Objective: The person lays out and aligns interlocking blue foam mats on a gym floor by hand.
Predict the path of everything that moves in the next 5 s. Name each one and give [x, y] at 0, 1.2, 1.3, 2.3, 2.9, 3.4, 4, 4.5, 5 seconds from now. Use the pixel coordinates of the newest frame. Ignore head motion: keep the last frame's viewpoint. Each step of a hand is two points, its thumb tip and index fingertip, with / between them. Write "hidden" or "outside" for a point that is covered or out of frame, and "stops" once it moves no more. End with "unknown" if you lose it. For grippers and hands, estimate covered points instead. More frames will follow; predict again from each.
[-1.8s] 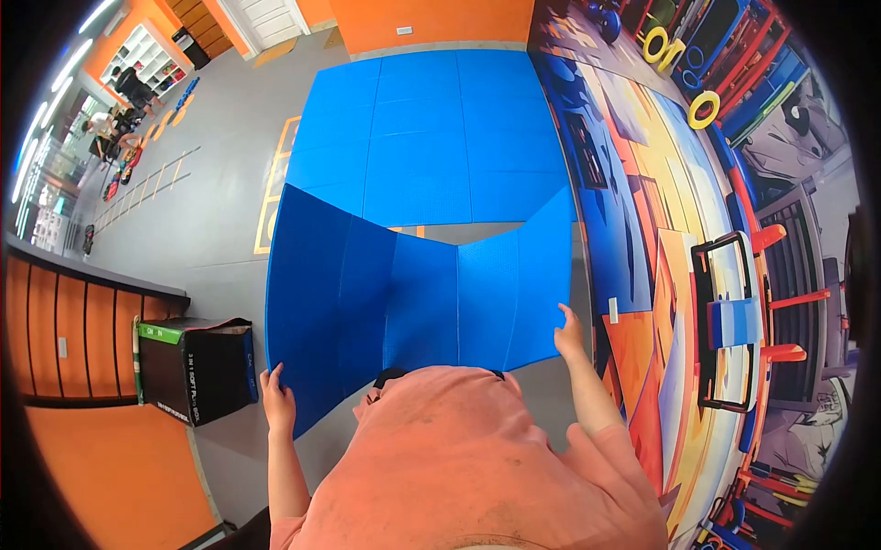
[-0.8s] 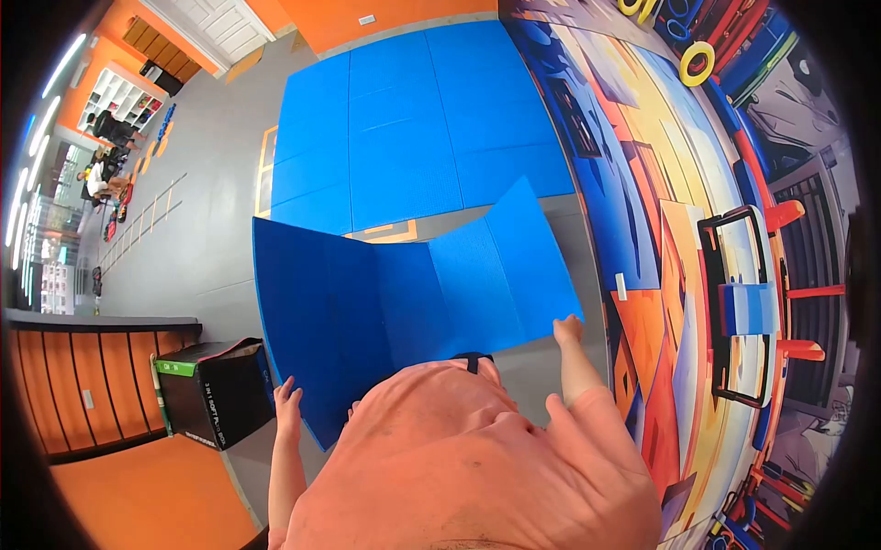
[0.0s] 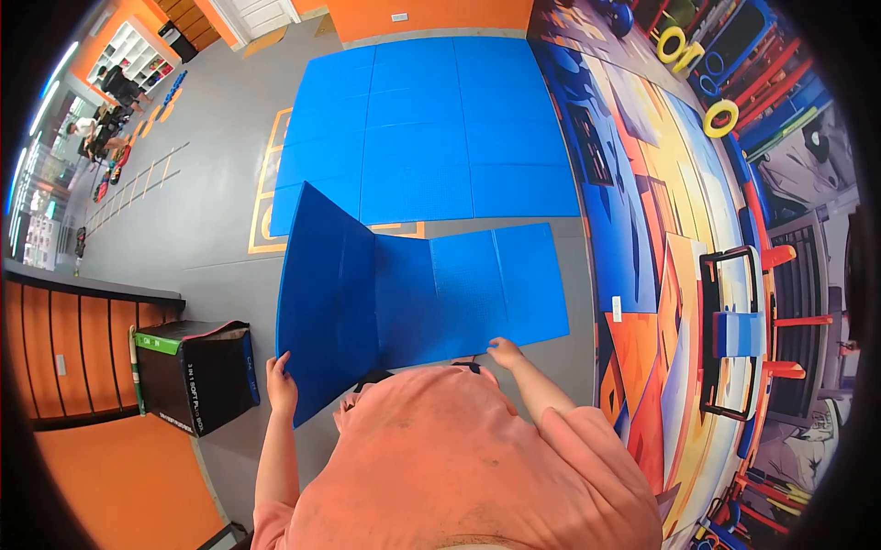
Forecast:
blue folding foam mat: [407, 300] [329, 288] [324, 288] [391, 282] stops
left hand: [283, 376]/[287, 353] [250, 333]/[239, 324] [251, 337]/[240, 328] [279, 372]/[272, 365] [316, 406]/[307, 398] [317, 408]/[310, 401] [288, 381]/[287, 374] [261, 346]/[259, 335] [294, 426]/[299, 419]
right hand: [486, 350]/[490, 342] [411, 423]/[423, 415] [414, 425]/[426, 418] [439, 417]/[449, 408] [489, 429]/[493, 422] [488, 425]/[492, 419] [452, 432]/[457, 427] [414, 419]/[428, 406] [361, 511]/[371, 499]

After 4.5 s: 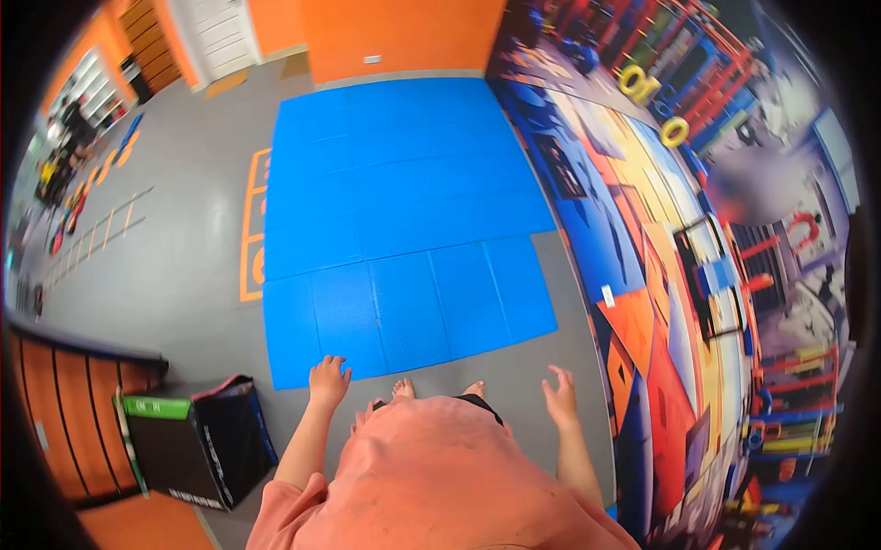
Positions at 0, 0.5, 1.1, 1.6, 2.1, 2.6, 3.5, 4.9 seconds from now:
left hand: [350, 372]/[343, 360] [517, 390]/[529, 375] [642, 502]/[650, 497] [669, 516]/[673, 514] [684, 523]/[685, 526] outside outside outside
right hand: [544, 384]/[550, 370] [594, 435]/[602, 415] [649, 535]/[657, 525] [663, 549]/[671, 543] outside outside outside outside

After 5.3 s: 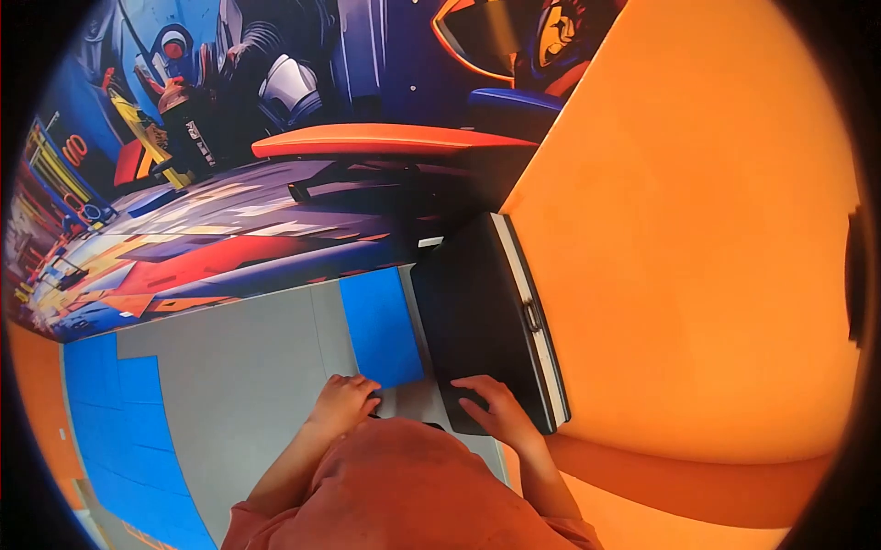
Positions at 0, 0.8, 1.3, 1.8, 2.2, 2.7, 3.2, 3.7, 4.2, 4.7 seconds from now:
blue folding foam mat: [381, 327] [381, 327] [381, 327] [377, 323] [267, 374] [226, 494] [247, 501] [178, 467] [177, 481] [119, 498]
left hand: [375, 402]/[374, 389] [333, 357]/[325, 339] [369, 372]/[349, 370] [377, 361]/[369, 362] [271, 441]/[251, 436] outside outside [190, 527]/[189, 527] [189, 527]/[192, 530] [138, 541]/[137, 543]
right hand: [461, 403]/[456, 384] [420, 371]/[423, 359] [413, 398]/[417, 390] [407, 394]/[409, 386] [382, 412]/[386, 397] [265, 485]/[264, 477] [287, 479]/[277, 491] [206, 430]/[208, 444] [169, 437]/[169, 435] [105, 454]/[102, 446]

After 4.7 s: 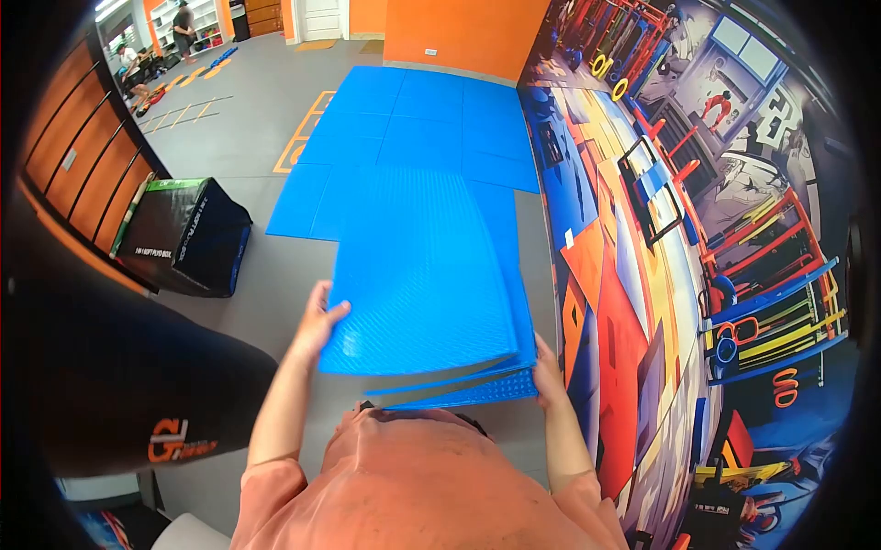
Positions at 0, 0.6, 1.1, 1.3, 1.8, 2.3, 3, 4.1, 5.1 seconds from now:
blue folding foam mat: [420, 275] [435, 186] [426, 216] [416, 217] [363, 223] [320, 219] [346, 252] [407, 285] [426, 264]
left hand: [348, 305]/[341, 289] [232, 208]/[227, 196] [245, 245]/[238, 239] [245, 251]/[238, 246] [228, 254]/[223, 249] [210, 262]/[204, 258] [262, 302]/[255, 302] [329, 370]/[318, 366] [345, 389]/[338, 392]
right hand: [521, 351]/[524, 329] [621, 261]/[628, 251] [559, 247]/[562, 240] [543, 247]/[546, 240] [480, 231]/[486, 219] [416, 204]/[422, 193] [442, 239]/[449, 228] [516, 310]/[512, 302] [515, 277]/[513, 269]

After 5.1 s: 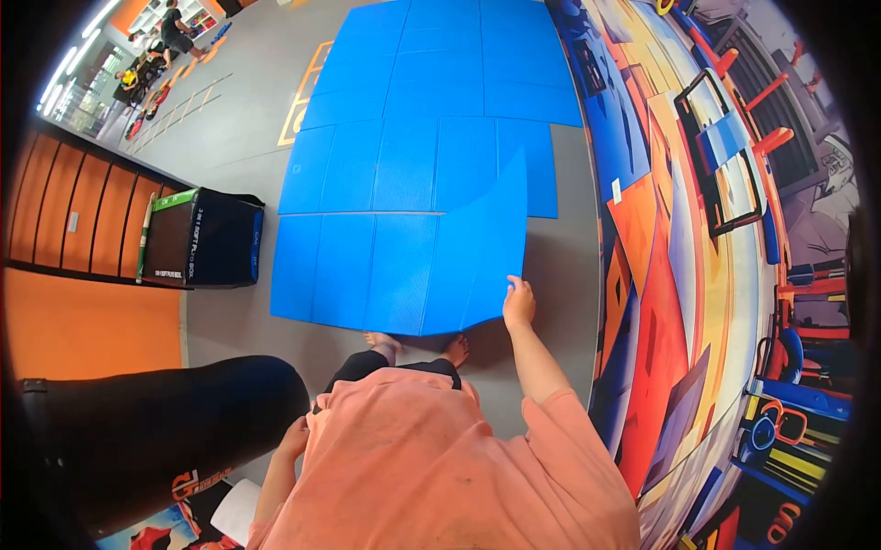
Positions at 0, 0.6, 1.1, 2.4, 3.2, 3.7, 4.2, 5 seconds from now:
left hand: [317, 423]/[315, 421] [315, 426]/[313, 423] [299, 405]/[300, 400] [306, 362]/[304, 350] [349, 415]/[346, 403] [348, 410]/[345, 399] [303, 376]/[304, 369] [300, 340]/[300, 330]
right hand: [512, 290]/[512, 277] [521, 335]/[540, 324] [477, 366]/[495, 355] [446, 405]/[471, 383] [495, 412]/[513, 386] [493, 421]/[513, 397] [428, 405]/[448, 381] [419, 406]/[444, 386]

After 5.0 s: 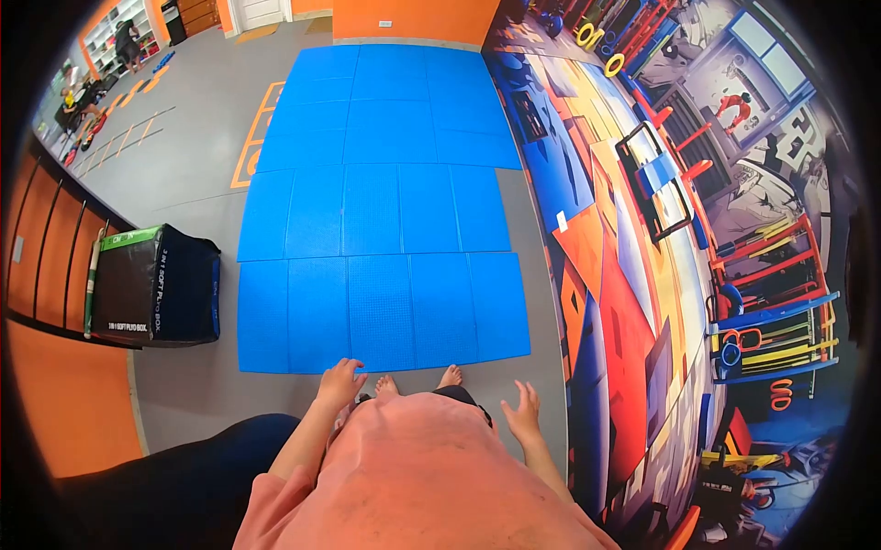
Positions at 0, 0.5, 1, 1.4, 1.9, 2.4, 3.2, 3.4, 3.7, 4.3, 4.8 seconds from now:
left hand: [365, 377]/[360, 367] [397, 369]/[389, 360] [442, 381]/[431, 373] [415, 400]/[402, 395] [331, 373]/[320, 366] [282, 330]/[274, 322] [255, 157]/[246, 152] [243, 154]/[233, 148] [216, 142]/[207, 138] [186, 127]/[181, 121] [177, 93]/[172, 91]
right hand: [502, 404]/[516, 381] [529, 383]/[539, 360] [555, 355]/[559, 333] [524, 343]/[521, 318] [460, 332]/[457, 307] [375, 290]/[371, 260] [314, 118]/[307, 106] [291, 114]/[283, 105] [252, 100]/[245, 95] [223, 93]/[221, 88] [216, 68]/[214, 65]

